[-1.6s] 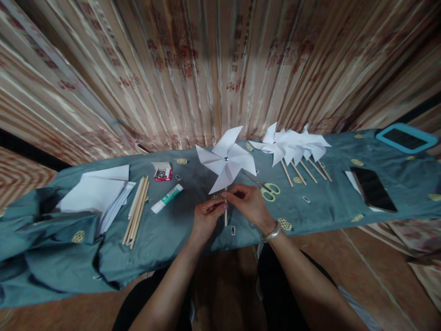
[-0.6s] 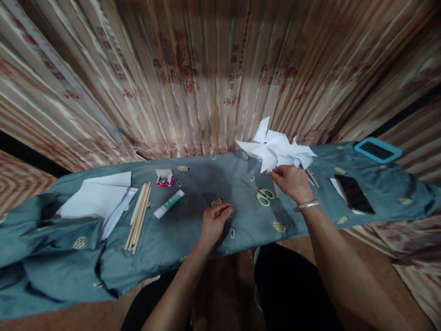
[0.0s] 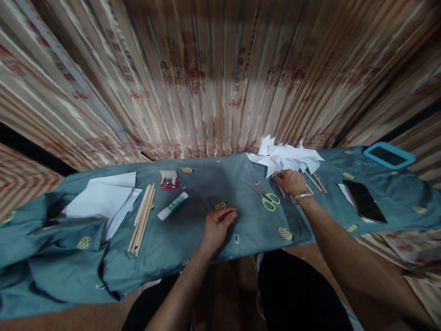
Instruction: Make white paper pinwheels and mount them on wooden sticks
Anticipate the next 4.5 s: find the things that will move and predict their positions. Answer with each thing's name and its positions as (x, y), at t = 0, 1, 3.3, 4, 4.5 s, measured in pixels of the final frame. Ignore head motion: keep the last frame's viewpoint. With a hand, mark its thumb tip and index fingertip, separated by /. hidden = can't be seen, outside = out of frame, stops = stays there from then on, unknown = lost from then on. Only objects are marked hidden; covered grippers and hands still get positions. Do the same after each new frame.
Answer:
square white paper sheet: (101, 199) (101, 199) (104, 203) (160, 188) (216, 222)
left hand: (236, 213)/(237, 211) (234, 214)/(238, 211) (212, 248)/(217, 250) (202, 243)/(210, 238) (211, 258)/(214, 257)
right hand: (275, 177)/(279, 179) (269, 181)/(274, 183) (134, 188)/(136, 193) (193, 178)/(199, 178) (242, 208)/(247, 208)

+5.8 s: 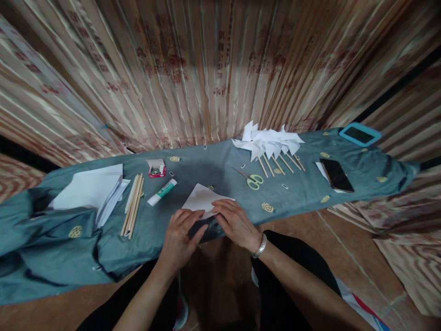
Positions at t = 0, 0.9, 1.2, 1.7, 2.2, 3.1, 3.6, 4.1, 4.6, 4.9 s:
square white paper sheet: (207, 201) (201, 201) (201, 201) (201, 202) (200, 201) (204, 202) (206, 197) (219, 195) (220, 207) (216, 207)
left hand: (205, 224)/(206, 214) (210, 237)/(215, 217) (212, 240)/(210, 216) (214, 241)/(212, 216) (216, 244)/(212, 218) (176, 242)/(177, 221) (195, 219)/(187, 196) (219, 213)/(225, 207) (210, 225)/(217, 222) (207, 228)/(213, 222)
right hand: (218, 214)/(209, 214) (217, 199)/(213, 196) (217, 198)/(216, 191) (216, 197)/(215, 190) (213, 200)/(214, 188) (236, 198)/(233, 188) (229, 195)/(229, 196) (228, 215)/(226, 218) (242, 216)/(230, 209) (236, 218)/(230, 219)

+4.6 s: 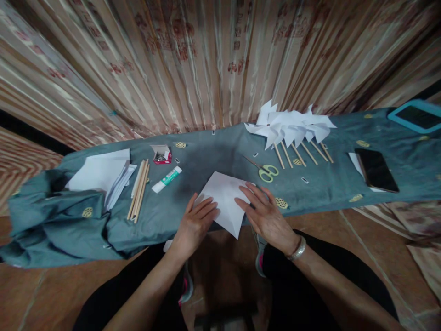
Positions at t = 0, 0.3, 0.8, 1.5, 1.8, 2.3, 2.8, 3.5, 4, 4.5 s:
square white paper sheet: (225, 200) (221, 199) (218, 197) (217, 193) (217, 193) (217, 192) (218, 194) (219, 197) (217, 195) (222, 179)
left hand: (213, 217)/(221, 214) (210, 220)/(216, 215) (204, 203)/(204, 192) (228, 225)/(226, 201) (228, 226)/(225, 201) (228, 227)/(225, 201) (225, 227)/(223, 203) (192, 235)/(189, 210) (200, 204)/(194, 189) (203, 190)/(204, 184)
right hand: (248, 210)/(236, 202) (242, 212)/(235, 213) (235, 194)/(239, 199) (233, 189)/(235, 194) (233, 188)/(235, 194) (233, 189)/(235, 194) (232, 200)/(234, 184) (256, 192)/(249, 184) (228, 195)/(227, 187) (243, 183)/(238, 182)

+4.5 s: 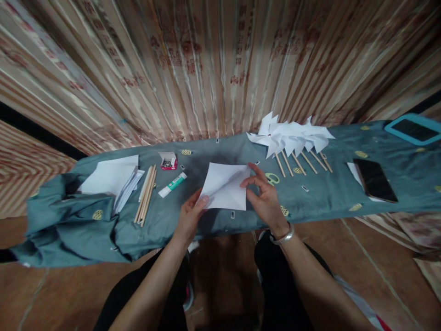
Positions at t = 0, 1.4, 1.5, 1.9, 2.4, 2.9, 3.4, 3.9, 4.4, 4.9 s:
square white paper sheet: (226, 186) (216, 174) (215, 172) (204, 165) (189, 158) (200, 161) (206, 163) stops
scissors with light green handles: (267, 176) (262, 178) (262, 178) (250, 186) (233, 210) stops
left hand: (209, 196)/(209, 190) (200, 178)/(198, 176) (198, 177)/(197, 175) (188, 172)/(186, 172) (175, 168)/(172, 165) (186, 170)/(185, 168) (191, 170)/(190, 169) stops
right hand: (246, 190)/(241, 189) (269, 183)/(268, 177) (268, 184)/(267, 177) (252, 194)/(254, 187) (237, 213)/(228, 210) (232, 228)/(221, 215) (231, 225)/(222, 214) (232, 224)/(222, 214) (230, 224)/(222, 213) (227, 223)/(222, 214)

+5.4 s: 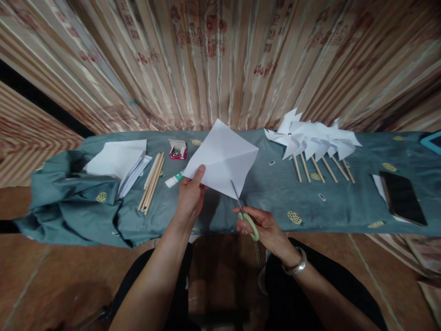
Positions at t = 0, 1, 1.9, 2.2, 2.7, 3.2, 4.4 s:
square white paper sheet: (223, 158) (230, 165) (232, 168) (234, 170) (234, 170) (231, 168) (249, 181)
scissors with light green handles: (243, 211) (245, 208) (245, 208) (247, 208) (247, 208) (244, 212) (279, 188)
left hand: (207, 164)/(204, 162) (214, 168)/(210, 166) (217, 171)/(213, 169) (219, 173)/(215, 171) (219, 173)/(215, 171) (215, 171)/(212, 169) (210, 173)/(229, 178)
right hand: (237, 221)/(232, 213) (238, 219)/(236, 211) (238, 216)/(236, 207) (241, 215)/(240, 213) (238, 216)/(238, 209) (238, 218)/(235, 212) (262, 195)/(265, 188)

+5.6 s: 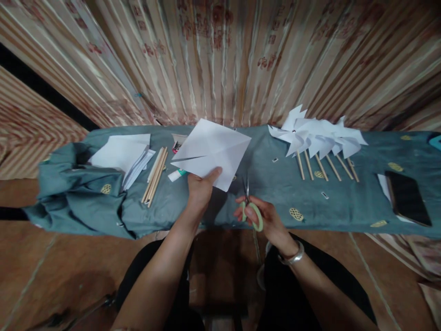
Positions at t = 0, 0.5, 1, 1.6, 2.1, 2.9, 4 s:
square white paper sheet: (212, 153) (220, 155) (222, 156) (220, 154) (219, 153) (227, 157) (228, 158)
scissors with light green handles: (248, 201) (240, 208) (240, 207) (239, 207) (239, 206) (241, 204) (242, 202)
left hand: (224, 167)/(216, 161) (229, 170)/(223, 165) (229, 171)/(225, 167) (229, 170)/(223, 166) (228, 170)/(223, 165) (228, 174)/(225, 173) (229, 177)/(227, 178)
right hand: (242, 208)/(236, 204) (235, 216)/(229, 215) (235, 216)/(229, 214) (234, 217)/(230, 214) (233, 217)/(230, 213) (236, 214)/(232, 210) (235, 213)/(233, 208)

